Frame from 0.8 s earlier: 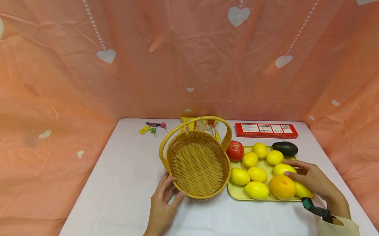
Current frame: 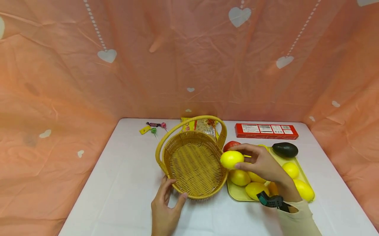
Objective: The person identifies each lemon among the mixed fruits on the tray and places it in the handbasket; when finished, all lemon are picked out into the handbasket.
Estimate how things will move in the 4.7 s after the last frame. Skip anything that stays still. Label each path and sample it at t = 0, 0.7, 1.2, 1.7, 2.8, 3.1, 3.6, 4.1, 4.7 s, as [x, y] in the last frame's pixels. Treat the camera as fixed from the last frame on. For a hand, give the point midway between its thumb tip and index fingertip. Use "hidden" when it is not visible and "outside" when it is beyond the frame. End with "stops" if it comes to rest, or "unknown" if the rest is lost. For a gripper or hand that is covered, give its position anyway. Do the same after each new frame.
yellow lemon: [232, 160] [204, 187] [205, 191] [203, 182] stops
yellow lemon: [290, 170] [290, 170] [290, 170] hidden [291, 173] [292, 169] [249, 168] [213, 193] [210, 191]
right hand: [231, 158] [197, 184] [196, 178] [249, 158] [288, 169] [289, 165] [244, 162] [205, 184] [201, 183]

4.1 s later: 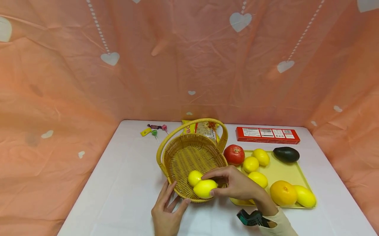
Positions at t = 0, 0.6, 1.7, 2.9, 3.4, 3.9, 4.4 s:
yellow lemon: [205, 189] [201, 188] [185, 182] stops
yellow lemon: [261, 157] [261, 157] [260, 157] [252, 156] [223, 175] [201, 190] [202, 188]
right hand: [203, 186] [200, 185] [258, 153] [250, 154] [220, 173] [196, 189] [226, 163]

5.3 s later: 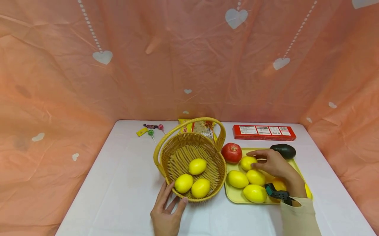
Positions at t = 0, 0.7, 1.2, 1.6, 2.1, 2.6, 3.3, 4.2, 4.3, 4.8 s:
yellow lemon: [249, 163] [250, 162] [251, 161] [249, 152] [219, 179] [197, 188] [191, 189] stops
right hand: [246, 161] [248, 161] [248, 160] [247, 153] [218, 176] [193, 188] [221, 171] [261, 186] [257, 184] [255, 188]

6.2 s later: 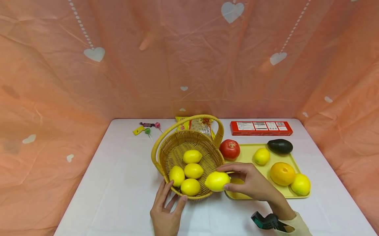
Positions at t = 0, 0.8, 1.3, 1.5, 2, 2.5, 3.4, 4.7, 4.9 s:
yellow lemon: [217, 182] [195, 187] [187, 187] stops
yellow lemon: [301, 184] [301, 184] [301, 184] [301, 184] [301, 184] [300, 188] [293, 187] [229, 179] [219, 179]
right hand: [218, 178] [187, 184] [237, 172] [267, 168] [301, 168] [301, 179] [295, 186] [230, 176] [218, 177]

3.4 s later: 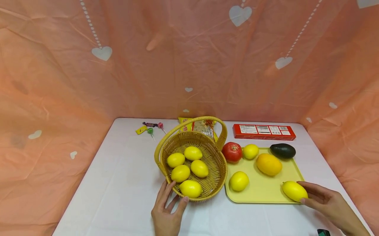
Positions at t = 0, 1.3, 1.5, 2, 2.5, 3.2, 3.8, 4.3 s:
yellow lemon: [295, 191] [232, 182] [222, 181] [202, 189] [202, 190] [194, 188] stops
yellow lemon: [239, 181] hidden hidden hidden hidden [238, 181] [238, 182] [239, 173]
right hand: [297, 191] [232, 178] [220, 179] [198, 188] [199, 180] [238, 172] [239, 180] [242, 171]

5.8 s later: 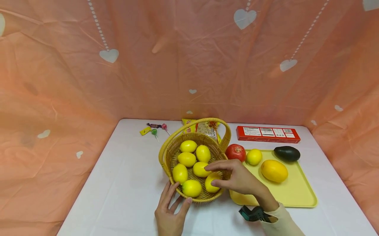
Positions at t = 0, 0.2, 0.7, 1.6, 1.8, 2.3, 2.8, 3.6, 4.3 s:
yellow lemon: [254, 157] [254, 157] [254, 157] [254, 156] [253, 157] [252, 168] [250, 171] [223, 181] [196, 189]
right hand: [206, 177] [222, 168] [252, 164] [248, 151] [248, 153] [248, 165] [248, 171] [223, 178] [194, 189]

